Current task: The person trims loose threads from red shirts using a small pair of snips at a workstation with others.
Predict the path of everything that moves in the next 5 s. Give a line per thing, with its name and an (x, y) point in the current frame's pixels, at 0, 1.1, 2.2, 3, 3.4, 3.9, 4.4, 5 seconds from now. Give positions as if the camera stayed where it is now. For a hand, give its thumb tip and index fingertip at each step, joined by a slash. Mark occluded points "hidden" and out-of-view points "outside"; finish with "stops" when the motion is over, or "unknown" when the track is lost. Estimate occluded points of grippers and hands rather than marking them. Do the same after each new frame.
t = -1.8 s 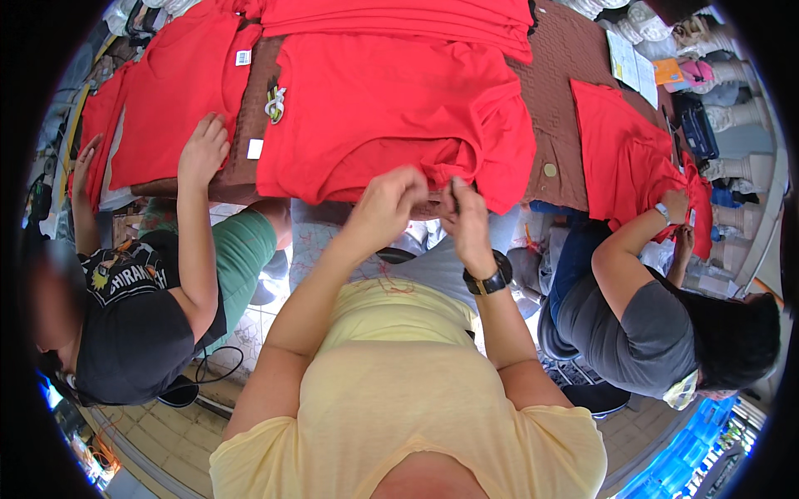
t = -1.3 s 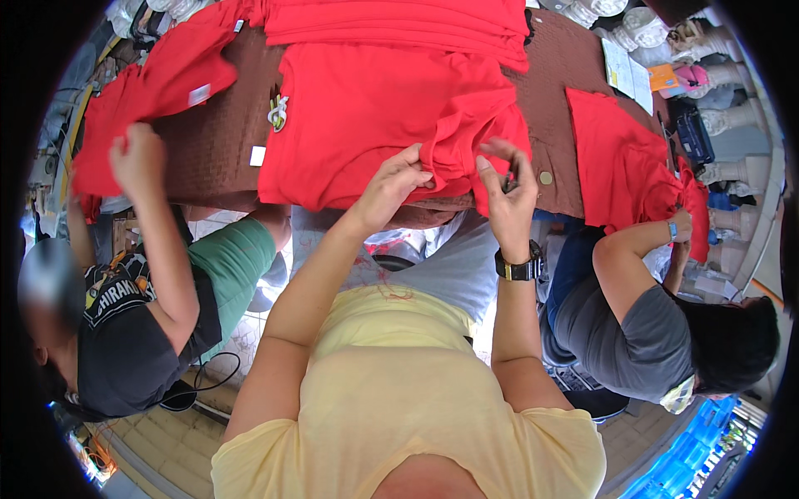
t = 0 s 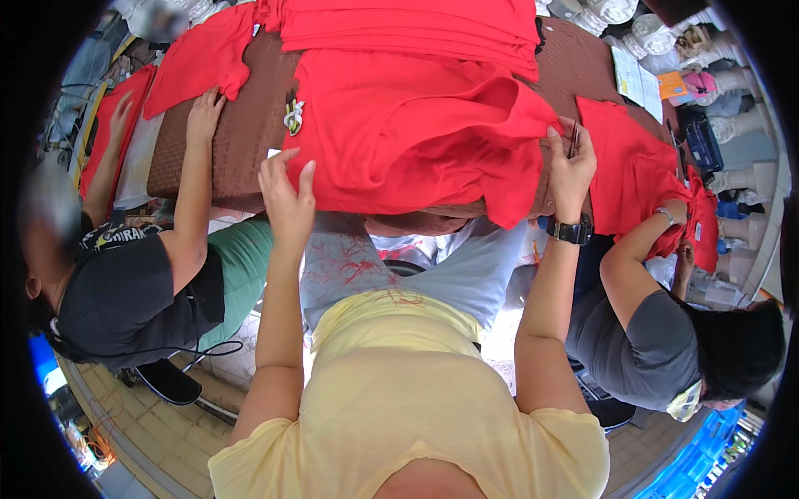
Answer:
small black thread snips: (573, 142) (434, 193) hidden (475, 152) (479, 151) (500, 163) (454, 183) (499, 165)
left hand: (312, 164)/(299, 152) (380, 165)/(381, 149) (371, 188)/(370, 179) (440, 176)/(435, 171) (447, 162)/(437, 156) (442, 170)/(438, 167) (443, 176)/(440, 173) (408, 102)/(400, 97)
right hand: (554, 130)/(562, 124) (409, 187)/(416, 188) (404, 163)/(406, 182) (457, 149)/(456, 143) (460, 147)/(459, 143) (480, 148)/(472, 155) (457, 160)/(442, 184) (484, 149)/(487, 161)

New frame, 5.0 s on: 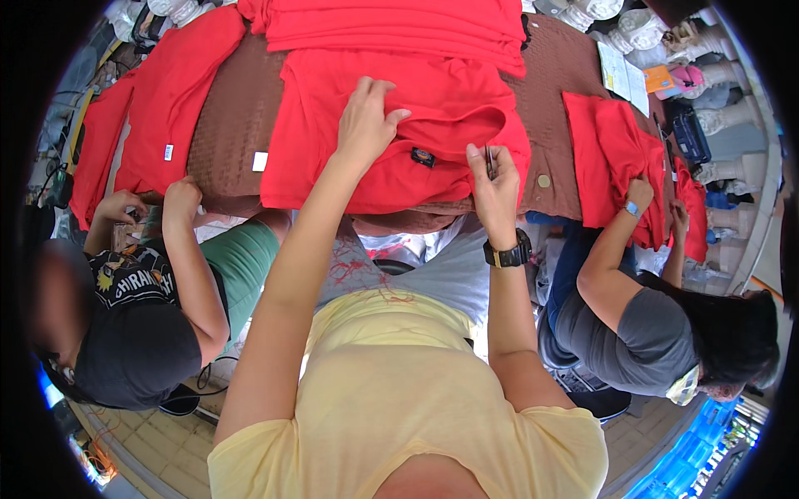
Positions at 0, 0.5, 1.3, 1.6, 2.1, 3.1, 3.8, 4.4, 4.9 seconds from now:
red shirt: (402, 135) (408, 140) (396, 113) (388, 112) (400, 110) (392, 130) (399, 126) stops
small black thread snips: (489, 163) (528, 159) (523, 108) (508, 111) (567, 114) hidden (402, 172) (412, 176) (385, 170)
left hand: (399, 103)/(390, 98) (347, 164)/(342, 145) (280, 113)/(262, 114) (269, 114)/(263, 121) (304, 154)/(302, 137) (317, 87)/(314, 57) (370, 168)/(358, 159) (357, 178)/(352, 174) (351, 173)/(353, 176)
right hand: (475, 149)/(478, 160) (512, 146)/(524, 147) (500, 101)/(507, 99) (478, 109)/(489, 103) (547, 111)/(553, 98) (375, 78)/(385, 76) (389, 175)/(391, 162) (387, 184)/(394, 171) (376, 176)/(384, 161)

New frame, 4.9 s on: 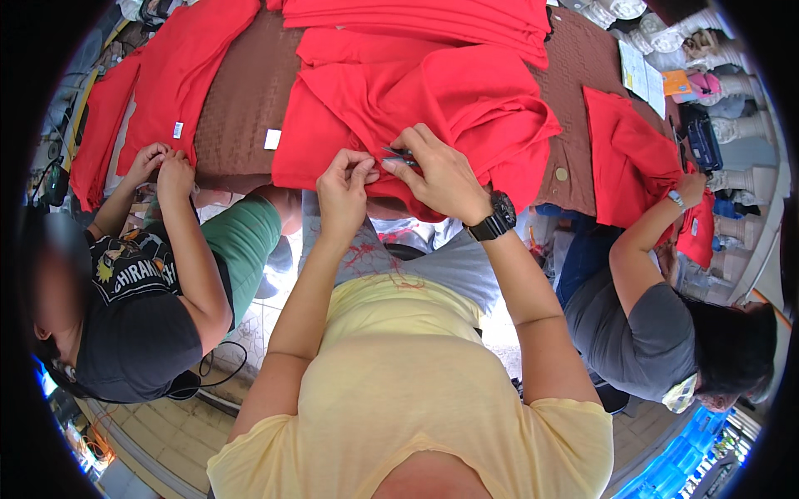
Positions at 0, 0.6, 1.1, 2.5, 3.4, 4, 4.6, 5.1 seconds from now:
red shirt: (424, 112) (419, 114) (422, 117) (418, 125) (418, 127) (419, 128) (419, 125) (424, 122)
small black thread snips: (404, 158) (376, 157) (427, 172) (411, 191) (379, 187) (420, 180) (384, 188) (383, 190)
left hand: (367, 159)/(369, 162) (367, 162)/(369, 166) (374, 169)/(366, 164) (370, 177)/(367, 178) stops
right hand: (395, 164)/(404, 149) (390, 164)/(389, 156) (404, 172)/(413, 160) (396, 183)/(396, 185) (380, 178)/(379, 206) (389, 170)/(401, 176) (383, 183)/(388, 204) (376, 179)/(384, 199)

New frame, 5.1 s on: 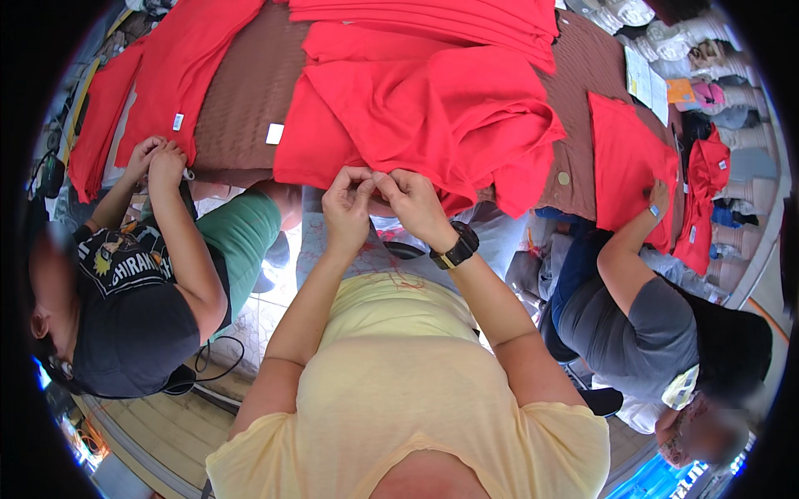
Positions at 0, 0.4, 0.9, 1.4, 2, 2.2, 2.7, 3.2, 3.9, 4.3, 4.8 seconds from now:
small black thread snips: (384, 186) (383, 188) (382, 190) (398, 185) (418, 179) (425, 178) (419, 156) (422, 152) (436, 157) (436, 146) (434, 156)
left hand: (372, 178)/(371, 179) (373, 182)/(371, 182) (370, 182)/(367, 182) (363, 180)/(359, 182) (365, 183)/(361, 183) (370, 181)/(359, 174) (363, 154)/(365, 157) (387, 151)/(382, 148) (388, 147)/(388, 149) (379, 152)/(378, 137) (397, 144)/(396, 140)
right hand: (378, 176)/(385, 196) (378, 178)/(389, 199) (385, 185)/(390, 211) (379, 181)/(390, 208) (374, 180)/(383, 206) (402, 176)/(403, 173) (401, 160)/(403, 144) (407, 158)/(410, 144) (414, 150)/(414, 131) (412, 149)/(409, 137) (410, 153)/(409, 149)

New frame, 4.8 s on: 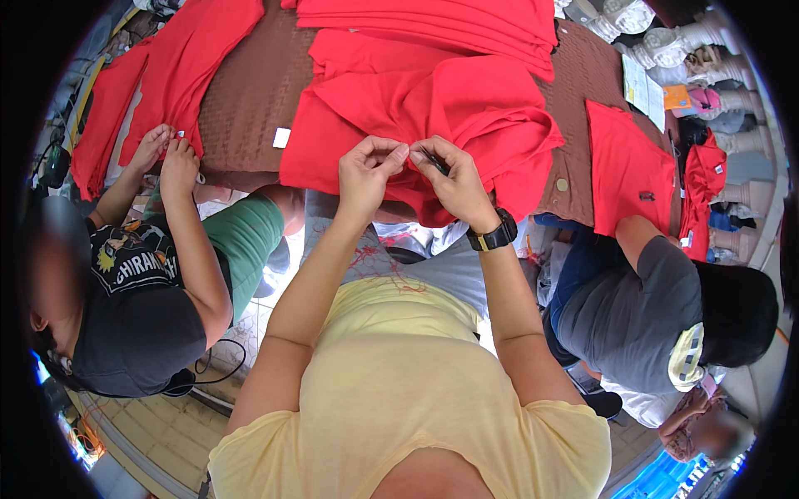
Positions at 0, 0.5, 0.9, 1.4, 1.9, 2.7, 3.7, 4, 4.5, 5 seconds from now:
small black thread snips: (436, 161) (446, 159) (449, 158) (441, 160) (445, 159) (439, 177) (428, 192) (419, 181) (420, 178) (450, 194)
left hand: (401, 149)/(400, 145) (395, 156)/(394, 159) (401, 146)/(393, 127) (403, 151)/(405, 147) (403, 151)/(406, 149) (401, 146)/(402, 150) (408, 157)/(408, 161) (408, 161)/(407, 164) stops
right hand: (414, 158)/(412, 154) (424, 150)/(418, 152) (426, 150)/(422, 152) (421, 159)/(425, 154) (422, 151)/(422, 153) (431, 166)/(431, 146) (431, 180)/(416, 197) (426, 178)/(414, 193) (419, 174)/(418, 191) (428, 183)/(433, 184)

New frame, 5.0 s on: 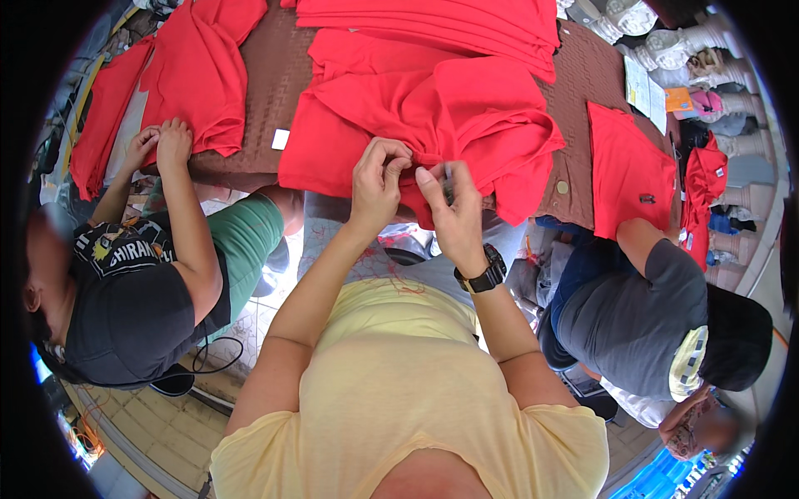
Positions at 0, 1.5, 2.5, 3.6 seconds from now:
small black thread snips: (447, 187) (447, 165) hidden (453, 189)
left hand: (403, 156)/(403, 158) (407, 143)/(405, 136) (415, 176)/(418, 179) (384, 147)/(380, 152)
right hand: (425, 176)/(430, 177) (425, 158)/(426, 150) (434, 170)/(430, 199) (429, 190)/(444, 181)

